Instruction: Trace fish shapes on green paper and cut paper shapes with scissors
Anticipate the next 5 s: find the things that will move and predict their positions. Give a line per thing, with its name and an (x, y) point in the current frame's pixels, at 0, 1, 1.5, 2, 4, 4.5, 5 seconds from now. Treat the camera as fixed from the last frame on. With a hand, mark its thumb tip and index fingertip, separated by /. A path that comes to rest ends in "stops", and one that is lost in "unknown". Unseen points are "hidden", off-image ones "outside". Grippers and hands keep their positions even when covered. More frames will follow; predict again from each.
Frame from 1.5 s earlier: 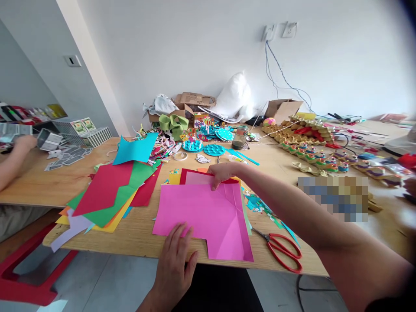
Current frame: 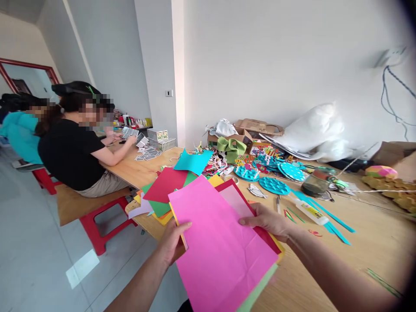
stack of colored paper with pink top sheet: (220, 241) (171, 187) (239, 147) (253, 151) (244, 171) (265, 170) (279, 180)
blue paper sheet with curved cutout: (193, 161) (193, 161) (193, 161) (193, 161) (165, 187) (161, 184) (162, 183)
left hand: (194, 222)/(196, 218) (126, 195)/(142, 191) (172, 168)/(175, 170) unknown
right hand: (241, 224)/(234, 219) (186, 192)/(188, 188) (249, 160)/(252, 153) (266, 169)/(270, 158) (263, 190)/(264, 181) (293, 197)/(294, 191) (302, 207)/(305, 199)

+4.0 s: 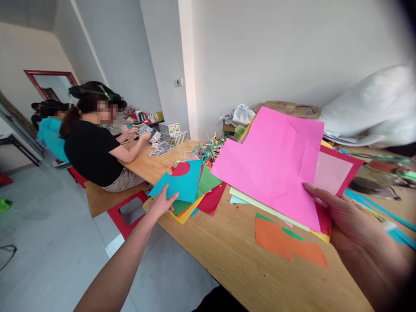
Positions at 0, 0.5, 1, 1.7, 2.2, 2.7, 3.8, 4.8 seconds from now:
stack of colored paper with pink top sheet: (276, 167) (296, 165) (316, 179) (181, 171) (178, 179) (176, 186) stops
blue paper sheet with curved cutout: (180, 185) (178, 182) (178, 181) (177, 204) hidden hidden hidden hidden
left hand: (178, 195)/(173, 190) (203, 186)/(201, 185) (201, 187)/(199, 192) (185, 230)/(183, 221) (182, 249)/(181, 239) (193, 258)/(194, 246) (268, 222)/(264, 216) unknown
right hand: (305, 191)/(306, 179) (356, 202)/(357, 194) (372, 216)/(375, 205) (207, 183)/(209, 178) unknown

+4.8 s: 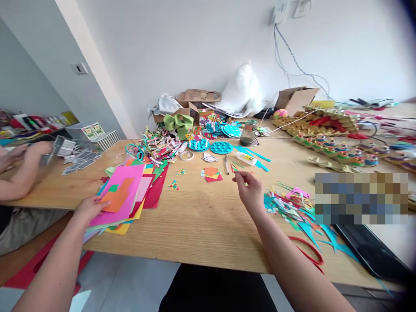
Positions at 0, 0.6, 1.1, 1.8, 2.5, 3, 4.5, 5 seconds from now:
red-handled scissors: (304, 249) (304, 249) (283, 249) (252, 232) stops
right hand: (237, 174)/(233, 174) (282, 223)/(277, 222) (288, 250)/(274, 241) (254, 215)/(257, 199) (256, 197)/(255, 197) (257, 189)/(246, 185) (263, 192)/(251, 184) (259, 189)/(250, 185)

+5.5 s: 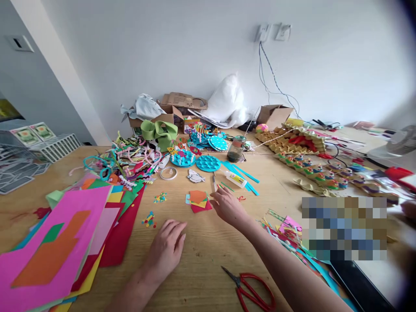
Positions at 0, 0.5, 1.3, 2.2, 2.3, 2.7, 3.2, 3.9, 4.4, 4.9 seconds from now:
small orange paper piece: (198, 197) (196, 197) (182, 231) (219, 212) (218, 217) (220, 219) (213, 214) stops
red-handled scissors: (250, 289) (250, 289) (250, 289) (250, 214) (245, 215) (241, 221) (238, 222) (229, 242) stops
left hand: (182, 233)/(188, 225) (180, 233)/(188, 223) (182, 229)/(182, 232) (220, 211)/(215, 205) (220, 214)/(215, 208) (223, 218)/(217, 211) (219, 216)/(215, 212) (216, 214)/(212, 213) (218, 216)/(216, 216) (218, 217)/(217, 218)
right hand: (212, 199)/(211, 199) (201, 194)/(200, 193) (217, 248)/(220, 252) (239, 217)/(239, 212) (235, 216)/(235, 209) (232, 220)/(232, 219) (228, 223)/(227, 221) (218, 238)/(222, 251) stops

